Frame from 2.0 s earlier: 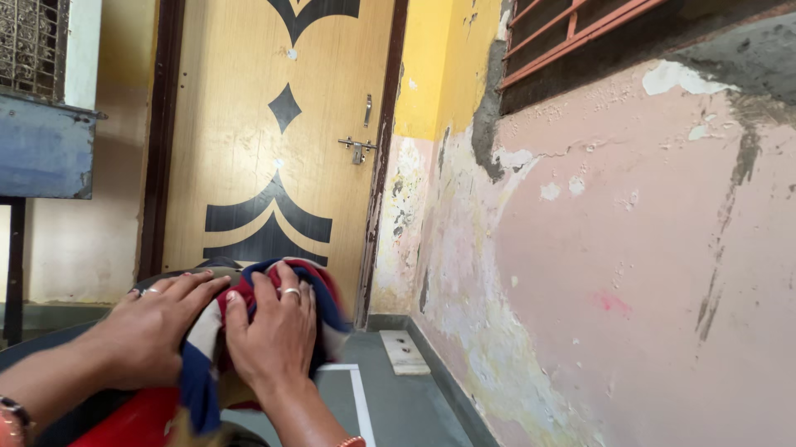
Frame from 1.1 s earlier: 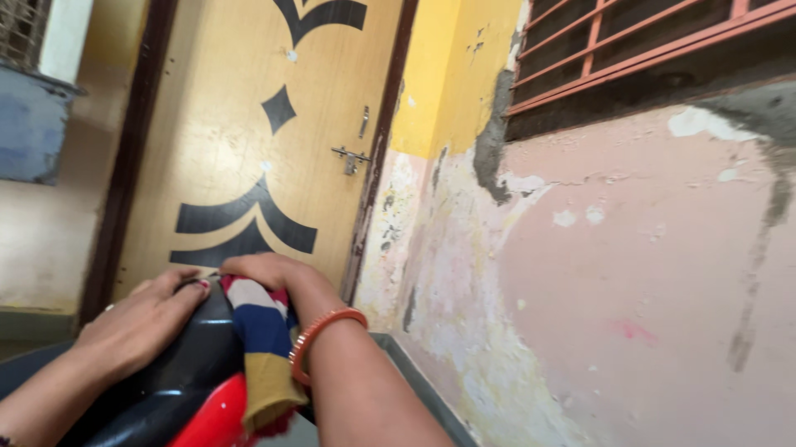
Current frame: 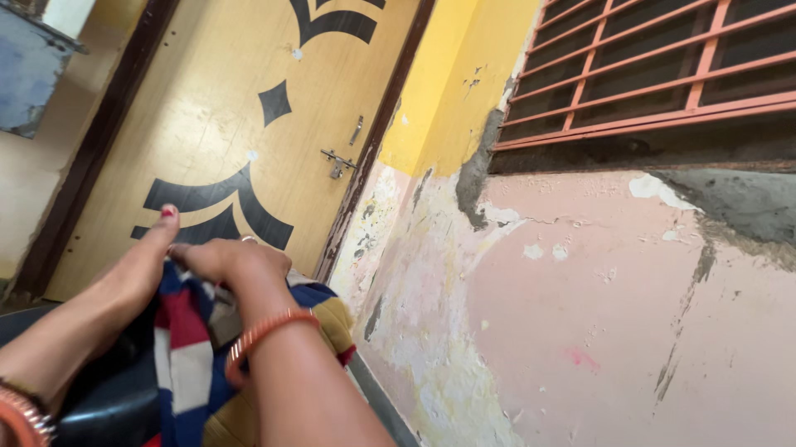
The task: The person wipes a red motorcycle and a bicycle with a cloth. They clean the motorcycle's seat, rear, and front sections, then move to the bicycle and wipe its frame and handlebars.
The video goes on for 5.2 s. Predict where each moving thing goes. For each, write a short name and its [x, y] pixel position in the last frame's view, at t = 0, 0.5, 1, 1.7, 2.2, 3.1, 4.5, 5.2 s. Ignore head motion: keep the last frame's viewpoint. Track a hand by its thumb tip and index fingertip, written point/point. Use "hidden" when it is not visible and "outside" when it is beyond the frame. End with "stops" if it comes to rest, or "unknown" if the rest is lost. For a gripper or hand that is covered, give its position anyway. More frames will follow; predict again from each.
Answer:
striped multicolour cloth: [224, 329] [225, 351] [235, 325] [214, 332] [196, 338] [163, 357] outside outside
left hand: [168, 214]/[186, 257] [152, 202]/[158, 225] [146, 200]/[132, 217] [95, 267]/[57, 286] [39, 255]/[8, 285] [63, 229]/[6, 229] outside outside
right hand: [172, 250]/[209, 253] [167, 318]/[175, 269] [167, 269]/[189, 262] [91, 306]/[103, 294] [64, 282]/[76, 264] [6, 303]/[35, 296] outside outside

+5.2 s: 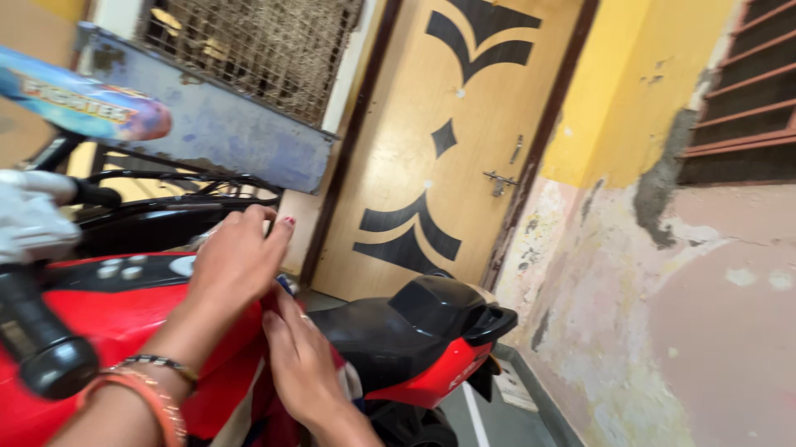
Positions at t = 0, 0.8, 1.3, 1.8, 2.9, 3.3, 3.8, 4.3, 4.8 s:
striped multicolour cloth: [292, 366] [210, 359] [238, 363] [273, 328] [313, 355] [277, 325] [316, 377] [304, 383] [313, 382]
left hand: [285, 220]/[270, 218] [257, 225]/[238, 228] [255, 283]/[220, 268] [259, 265]/[236, 276] [367, 221]/[357, 248] [272, 219]/[267, 238] [256, 299]/[264, 290] [331, 292]/[295, 293] [304, 313]/[276, 332]
right hand: [274, 311]/[271, 279] [209, 247]/[199, 260] [252, 263]/[237, 278] [278, 280]/[284, 297] [383, 296]/[418, 282] [378, 266]/[373, 270] [376, 288]/[387, 284] [303, 328]/[305, 311] [324, 330]/[319, 319]

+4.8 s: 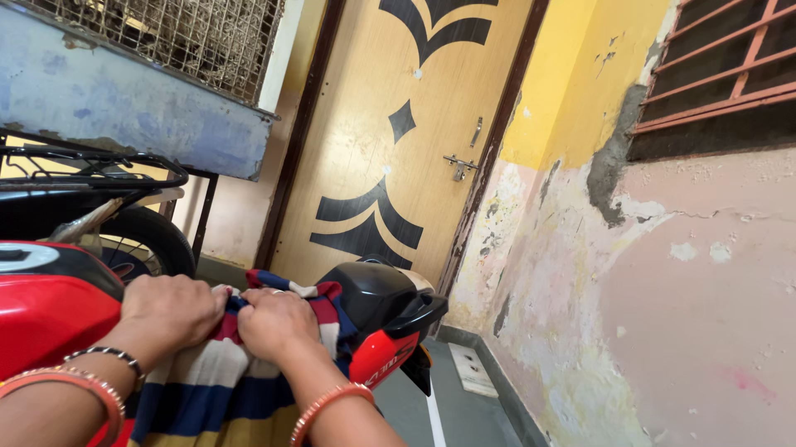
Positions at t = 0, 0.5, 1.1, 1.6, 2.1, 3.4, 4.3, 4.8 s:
striped multicolour cloth: [236, 366] [256, 367] [234, 372] [281, 385] [268, 368] [100, 376] [245, 344] [254, 357]
left hand: [226, 290]/[196, 313] [235, 265]/[207, 287] [237, 243]/[200, 266] [261, 277]/[251, 269] [262, 282]/[240, 309] [70, 248]/[76, 234] [210, 279]/[210, 281] [243, 296]/[234, 298]
right hand: [248, 308]/[246, 297] [240, 295]/[236, 294] [173, 326]/[184, 315] [255, 337]/[248, 314] [271, 297]/[279, 294] [84, 248]/[117, 240] [226, 298]/[241, 302] [246, 289]/[256, 288]

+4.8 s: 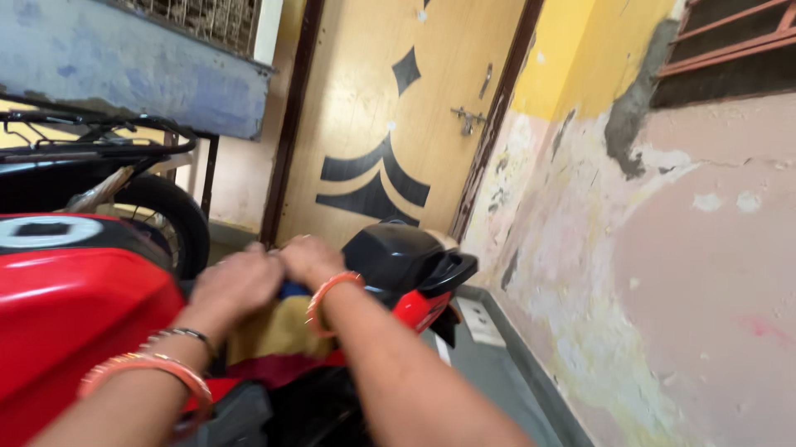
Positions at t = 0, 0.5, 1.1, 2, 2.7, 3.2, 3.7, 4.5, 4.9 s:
striped multicolour cloth: [280, 325] [281, 339] [237, 335] [279, 341] [288, 333] [322, 345] [391, 288] [390, 294] [406, 305]
left hand: [266, 265]/[258, 267] [233, 215]/[219, 222] [221, 207]/[208, 215] [274, 257]/[256, 241] [284, 245]/[244, 238] [276, 266]/[262, 262] [335, 261]/[332, 250] [338, 257]/[327, 264] [339, 266]/[335, 266]
right hand: [269, 258]/[279, 258] [275, 307]/[277, 277] [231, 268]/[247, 274] [284, 284]/[307, 267] [274, 270]/[290, 279] [324, 318]/[341, 311] [356, 256]/[371, 244] [375, 239]/[384, 240] [382, 285]/[383, 256]

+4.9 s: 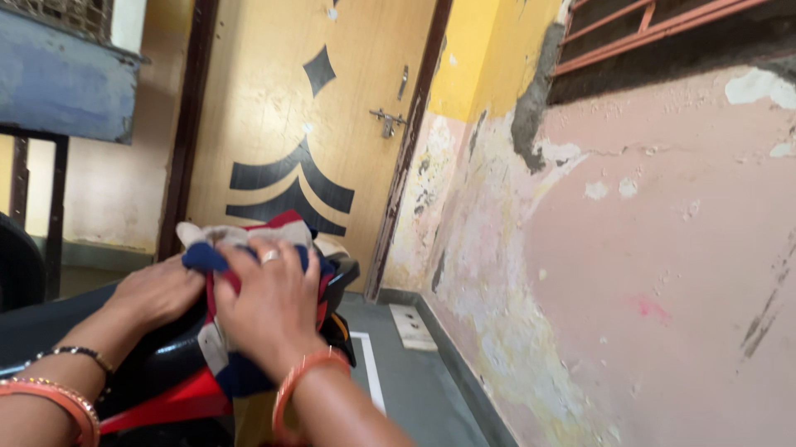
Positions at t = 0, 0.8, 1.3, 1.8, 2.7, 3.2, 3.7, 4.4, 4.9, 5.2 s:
striped multicolour cloth: [255, 298] [256, 304] [247, 290] [272, 323] [306, 304] [310, 323] [344, 324] [239, 373] [267, 398] [265, 402]
left hand: [202, 266]/[203, 268] [206, 242]/[193, 241] [221, 249]/[203, 207] [233, 305]/[205, 235] [297, 362]/[317, 273] [270, 401]/[308, 339] [284, 392]/[303, 365] outside/[233, 423] outside/[235, 428] outside/[232, 425]
right hand: [219, 279]/[226, 247] [242, 237]/[265, 242] [212, 261]/[237, 241] [279, 243]/[308, 249] [356, 250]/[350, 255] [317, 277]/[318, 268] [338, 312]/[368, 299] [245, 350]/[247, 341] [274, 365]/[274, 356] [264, 358]/[266, 349]

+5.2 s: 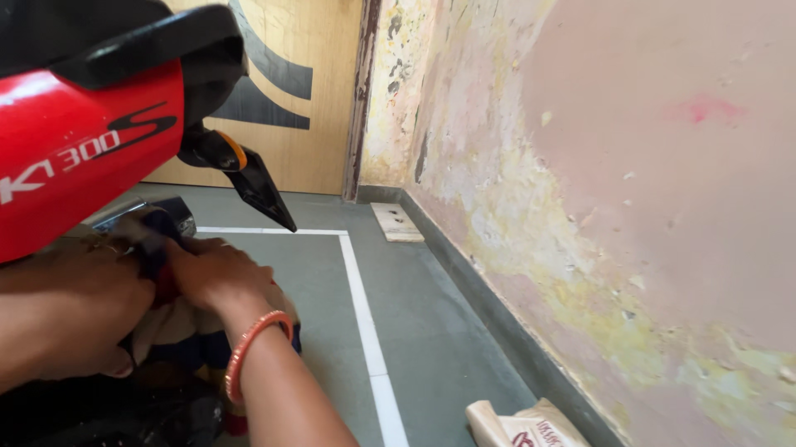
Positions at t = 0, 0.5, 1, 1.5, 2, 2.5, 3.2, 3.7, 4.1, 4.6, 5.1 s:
striped multicolour cloth: [187, 298] [230, 322] [195, 296] [247, 393] [226, 354] [177, 413] [146, 382] [127, 394] [81, 435] outside outside
left hand: [114, 382]/[117, 317] [105, 385]/[164, 258] [132, 387]/[148, 261] [220, 369]/[245, 270] [166, 421]/[167, 349] outside/[130, 341] outside/[45, 354] outside/[7, 368] outside outside outside
right hand: [166, 239]/[185, 239] [227, 272]/[230, 269] [191, 235]/[195, 226] [278, 319]/[233, 340] [216, 310]/[240, 299] [171, 402]/[189, 337] outside/[77, 346] [77, 375]/[113, 328] outside/[22, 393] outside outside

